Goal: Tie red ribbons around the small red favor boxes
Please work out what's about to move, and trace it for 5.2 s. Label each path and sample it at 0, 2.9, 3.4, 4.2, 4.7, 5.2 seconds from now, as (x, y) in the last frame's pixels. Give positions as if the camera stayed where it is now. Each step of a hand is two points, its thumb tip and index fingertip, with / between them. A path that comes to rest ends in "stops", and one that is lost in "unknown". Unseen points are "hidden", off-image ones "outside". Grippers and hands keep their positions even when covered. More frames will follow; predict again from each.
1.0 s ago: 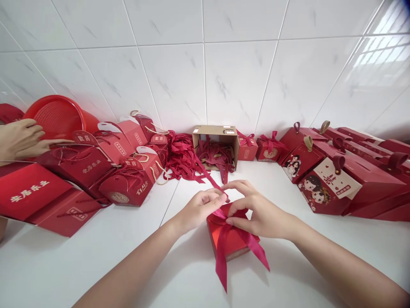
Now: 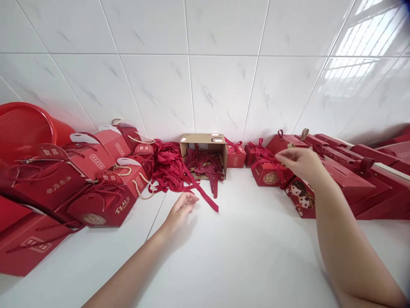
small red favor box with gold emblem and bow: (268, 171) (259, 169) stops
small red favor box with petal flaps and red cord: (104, 203) (186, 195) (195, 195) (199, 201) (203, 205) (203, 205)
red satin ribbon: hidden (240, 186) (237, 205) (240, 210) (244, 212) (246, 213)
red and white favor box with gold rope handles: (133, 178) (164, 194) (154, 195) stops
left hand: (193, 205)/(195, 200) (181, 190)/(176, 182) (189, 179)/(189, 171) (195, 191)/(204, 189) (202, 194)/(210, 195) (201, 190)/(205, 196)
right hand: (277, 158)/(276, 160) (231, 175)/(226, 157) (214, 176)/(219, 187) (214, 187)/(219, 201) (208, 191)/(221, 199) (207, 190)/(223, 198)

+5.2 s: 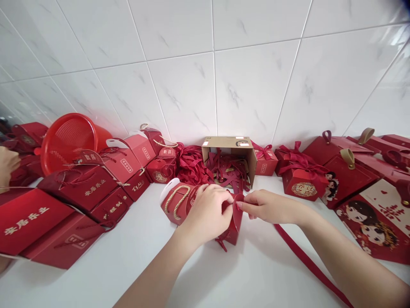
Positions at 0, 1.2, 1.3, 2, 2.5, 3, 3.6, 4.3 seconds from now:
small red favor box with petal flaps and red cord: (232, 223) (227, 217) (228, 218) (239, 237) (241, 241) (254, 245) (247, 266) (247, 266)
red satin ribbon: (291, 244) (290, 235) (290, 234) (260, 250) (265, 253) (284, 255) (235, 217) (256, 244)
left hand: (229, 204)/(234, 212) (214, 199)/(209, 209) (217, 202)/(210, 208) (219, 195)/(219, 207) (225, 200)/(227, 188) (231, 206)/(233, 213) (196, 178)/(196, 174) (209, 230)/(197, 245)

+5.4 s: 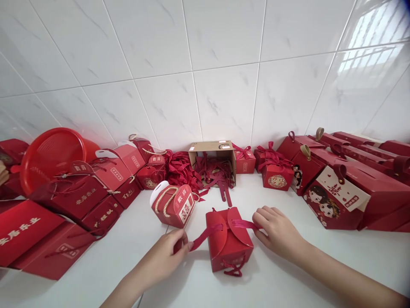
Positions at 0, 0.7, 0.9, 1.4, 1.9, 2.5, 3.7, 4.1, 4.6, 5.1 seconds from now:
red satin ribbon: (227, 225) (221, 225) (218, 228) (225, 227) (222, 226) (214, 235) (204, 186) (204, 199) (195, 225) (214, 228)
left hand: (188, 238)/(180, 250) (182, 245)/(182, 220) (172, 231)/(171, 215) (171, 195)/(174, 197) (165, 162)/(173, 161) (159, 158)/(172, 161) (208, 188)/(206, 209) (204, 206)/(210, 224) (194, 214)/(202, 233) (141, 259)/(143, 235)
right hand: (259, 225)/(261, 229) (257, 219)/(252, 210) (266, 201)/(257, 200) (260, 179)/(259, 178) (248, 163)/(251, 173) (245, 154)/(249, 164) (197, 185)/(203, 184) (210, 195)/(201, 205) (217, 211)/(207, 217) (274, 214)/(274, 219)

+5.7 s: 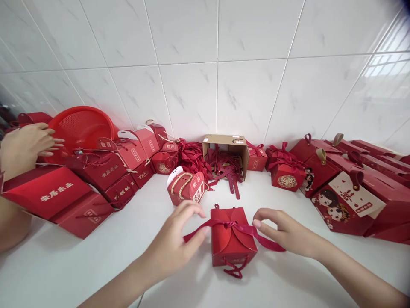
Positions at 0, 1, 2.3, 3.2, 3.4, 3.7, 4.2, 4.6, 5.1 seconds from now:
small red favor box with petal flaps and red cord: (233, 238) (233, 237) (236, 234) (241, 242) (239, 240) (241, 240) (244, 242) (243, 241) (239, 242)
red satin ribbon: (231, 225) (235, 226) (239, 214) (233, 215) (246, 205) (243, 211) (239, 219) (237, 215) (236, 217)
left hand: (203, 226)/(203, 220) (221, 229)/(208, 219) (223, 214)/(213, 215) (245, 204)/(244, 221) (248, 180)/(256, 184) (242, 219)/(238, 207) (238, 221)/(235, 221) (229, 218)/(234, 221) (229, 213)/(231, 209)
right hand: (254, 221)/(260, 232) (263, 215)/(275, 237) (242, 212)/(239, 222) (242, 221)/(235, 222) (239, 224)/(243, 235) (240, 216)/(249, 234) (241, 215)/(239, 218) (243, 219)/(234, 222) (238, 216)/(238, 230)

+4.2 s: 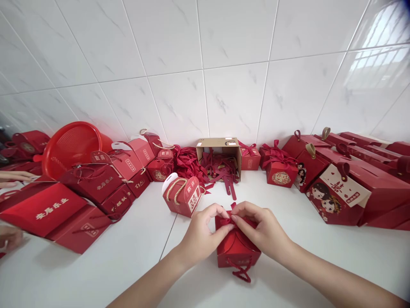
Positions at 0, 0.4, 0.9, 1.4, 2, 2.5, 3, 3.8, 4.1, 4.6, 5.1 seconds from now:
small red favor box with petal flaps and red cord: (237, 242) (237, 242) (233, 242) (230, 240) (229, 244) (229, 245) (230, 244) (229, 244) (228, 244) (230, 245) (231, 247)
red satin ribbon: (231, 220) (230, 216) (229, 218) (232, 218) (235, 236) (234, 238) (235, 236) (235, 239) (234, 237) (234, 239) (238, 239)
left hand: (231, 222)/(228, 222) (223, 220)/(227, 222) (223, 215)/(224, 211) (230, 219)/(230, 222) (225, 227)/(229, 227) (222, 230)/(229, 231) (216, 223)/(220, 227) (227, 237)/(217, 240) (225, 238)/(224, 241) (225, 232)/(216, 233) (229, 232)/(217, 230)
right hand: (233, 215)/(232, 219) (236, 219)/(228, 224) (229, 217)/(232, 231) (233, 212)/(230, 226) (245, 250)/(243, 237) (234, 235)/(234, 229) (251, 235)/(225, 245) (247, 236)/(223, 249) (244, 237)/(225, 250) (243, 240)/(224, 251) (248, 234)/(231, 247)

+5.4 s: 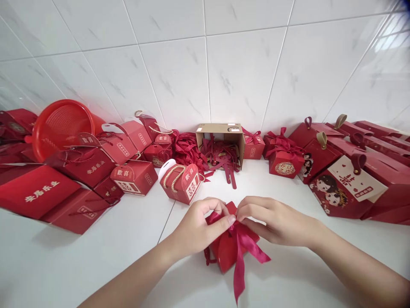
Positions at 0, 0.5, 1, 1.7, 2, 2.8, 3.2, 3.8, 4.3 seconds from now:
small red favor box with petal flaps and red cord: (232, 239) (233, 238) (232, 237) (235, 237) (235, 238) (233, 240) (232, 239) (225, 232) (223, 233)
red satin ribbon: (237, 228) (237, 228) (234, 225) (237, 225) (237, 227) (238, 227) (238, 226) (230, 222) (225, 223)
left hand: (234, 216)/(220, 227) (234, 224)/(209, 222) (231, 223)/(211, 223) (234, 222)/(208, 219) (236, 224)/(209, 221) (240, 224)/(214, 224) (237, 224)/(207, 220) (232, 222)/(205, 215) (220, 209)/(207, 215)
right hand: (246, 220)/(240, 226) (249, 216)/(247, 221) (248, 218)/(237, 217) (252, 212)/(250, 220) (255, 210)/(254, 219) (247, 222)/(256, 223) (247, 221)/(261, 226) (246, 217)/(259, 222) (240, 211)/(236, 207)

